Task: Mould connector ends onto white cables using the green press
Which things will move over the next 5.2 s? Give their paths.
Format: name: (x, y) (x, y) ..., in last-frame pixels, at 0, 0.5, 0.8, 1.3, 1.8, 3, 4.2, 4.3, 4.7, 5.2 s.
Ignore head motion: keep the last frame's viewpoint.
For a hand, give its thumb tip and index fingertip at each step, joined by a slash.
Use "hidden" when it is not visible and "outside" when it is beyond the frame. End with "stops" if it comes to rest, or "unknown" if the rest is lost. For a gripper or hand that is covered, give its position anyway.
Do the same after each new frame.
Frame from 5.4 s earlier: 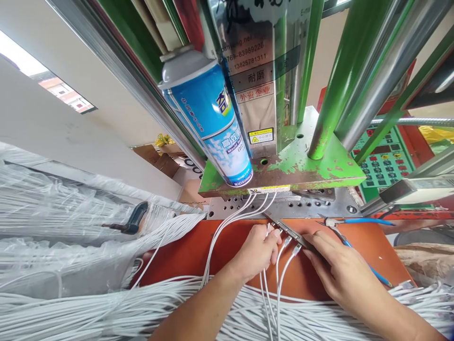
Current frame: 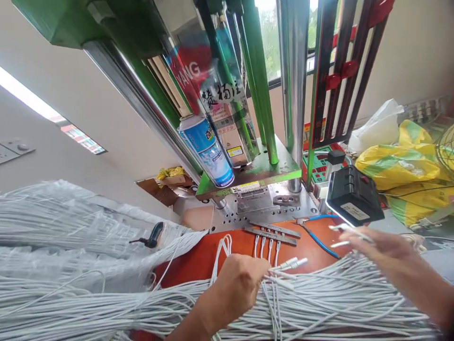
steel connector jig bar: (270, 236) (270, 236) (270, 236) (270, 236) (270, 236) (270, 236) (265, 235) (266, 221) hidden hidden
bunch of four white cables: (273, 272) (292, 278) (292, 279) (298, 285) (301, 291) (292, 282) hidden hidden hidden hidden
bunch of four white cables: (265, 253) (265, 253) (265, 253) (265, 253) (265, 253) (265, 253) (270, 256) (277, 259) (259, 219) (261, 217)
left hand: (260, 276)/(262, 287) (286, 272)/(286, 272) (278, 270)/(284, 268) (281, 277)/(292, 275) (285, 288)/(297, 283) (278, 275)/(276, 286) (291, 292)/(279, 264) (291, 289)/(278, 282) (260, 209)/(259, 217) (249, 203)/(256, 193)

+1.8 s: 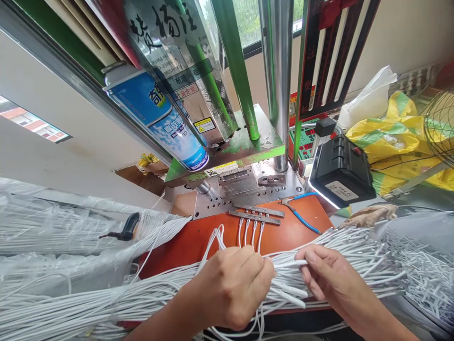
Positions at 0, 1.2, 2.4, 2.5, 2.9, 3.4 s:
steel connector jig bar: (254, 217) (254, 217) (248, 218) (248, 205) hidden hidden
bunch of four white cables: (279, 275) (271, 266) hidden hidden hidden hidden
bunch of four white cables: (250, 237) (250, 237) (255, 237) (261, 239) (244, 202) (245, 200)
left hand: (261, 276)/(275, 270) (257, 260)/(255, 271) (272, 272)/(262, 245) (271, 270)/(260, 263) (243, 192)/(242, 200) (231, 186)/(238, 175)
right hand: (303, 250)/(296, 263) (293, 280)/(282, 271) (271, 221)/(269, 223) (269, 202)/(267, 203) unknown

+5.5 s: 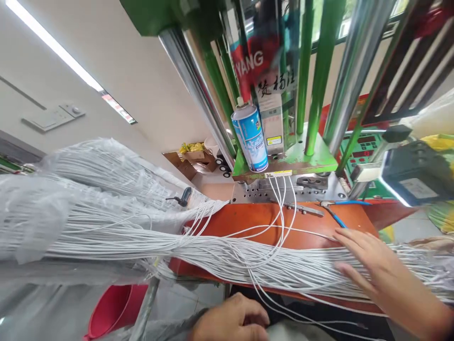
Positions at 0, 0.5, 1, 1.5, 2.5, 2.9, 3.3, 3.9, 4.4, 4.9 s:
bunch of four white cables: (284, 208) (284, 208) (286, 202) (245, 192) (277, 198) stops
bunch of four white cables: hidden hidden hidden hidden (304, 272) (313, 276) (313, 251) (295, 229) (293, 234) (297, 234)
left hand: (267, 315)/(268, 310) (259, 271)/(252, 250) (289, 229)/(290, 218) (240, 216)/(244, 215) (312, 280)/(308, 244) (315, 285)/(313, 296) (323, 248)/(319, 265) (309, 211)/(308, 220) (310, 223)/(309, 231) (309, 213)/(309, 227)

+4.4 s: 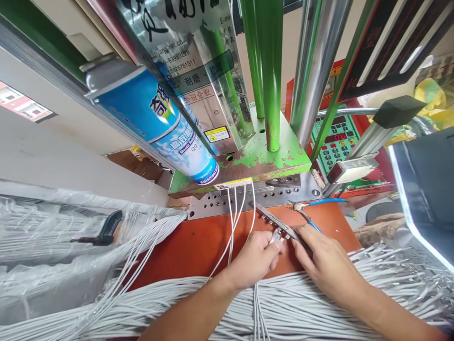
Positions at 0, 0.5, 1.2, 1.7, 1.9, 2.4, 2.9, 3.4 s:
steel connector jig bar: (282, 226) (282, 224) (282, 224) (278, 221) (278, 222) (276, 225) (272, 222) (276, 232)
left hand: (284, 241)/(283, 252) (282, 230)/(283, 245) (275, 229)/(275, 241) (262, 221)/(263, 235) (262, 224)/(262, 233) (265, 222)/(267, 233) (259, 225)/(258, 235) (260, 225)/(252, 241)
right hand: (297, 241)/(294, 243) (294, 237)/(292, 239) (296, 236)/(289, 232) (295, 237)/(289, 231) (295, 238)/(289, 232) (290, 244)/(285, 240) (294, 241)/(289, 234) (293, 251)/(288, 244)

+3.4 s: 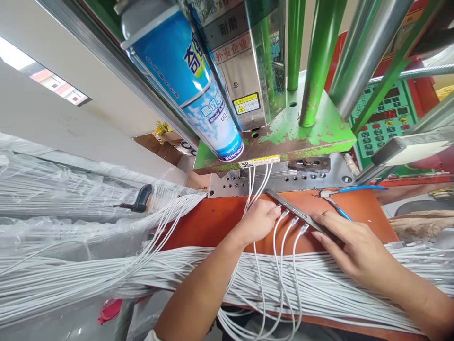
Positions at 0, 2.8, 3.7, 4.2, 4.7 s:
steel connector jig bar: hidden (296, 194) (328, 201) stops
bunch of four white cables: (257, 186) (279, 245) (291, 267) (267, 266) (254, 268)
bunch of four white cables: (284, 246) hidden (335, 276) stops
left hand: (281, 207)/(272, 221) (278, 278)/(299, 276) (301, 294)/(270, 302) (252, 263)/(280, 266) (215, 254)/(234, 246)
right hand: (316, 234)/(311, 227) (332, 200)/(334, 206) (340, 323)/(303, 270) unknown

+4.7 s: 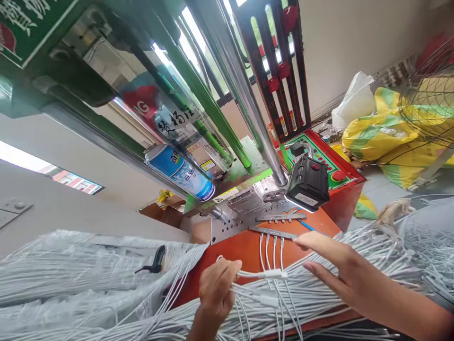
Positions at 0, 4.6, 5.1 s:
bunch of four white cables: hidden (305, 321) (297, 268)
left hand: (215, 268)/(225, 258) (283, 339)/outside (305, 286)/(311, 301)

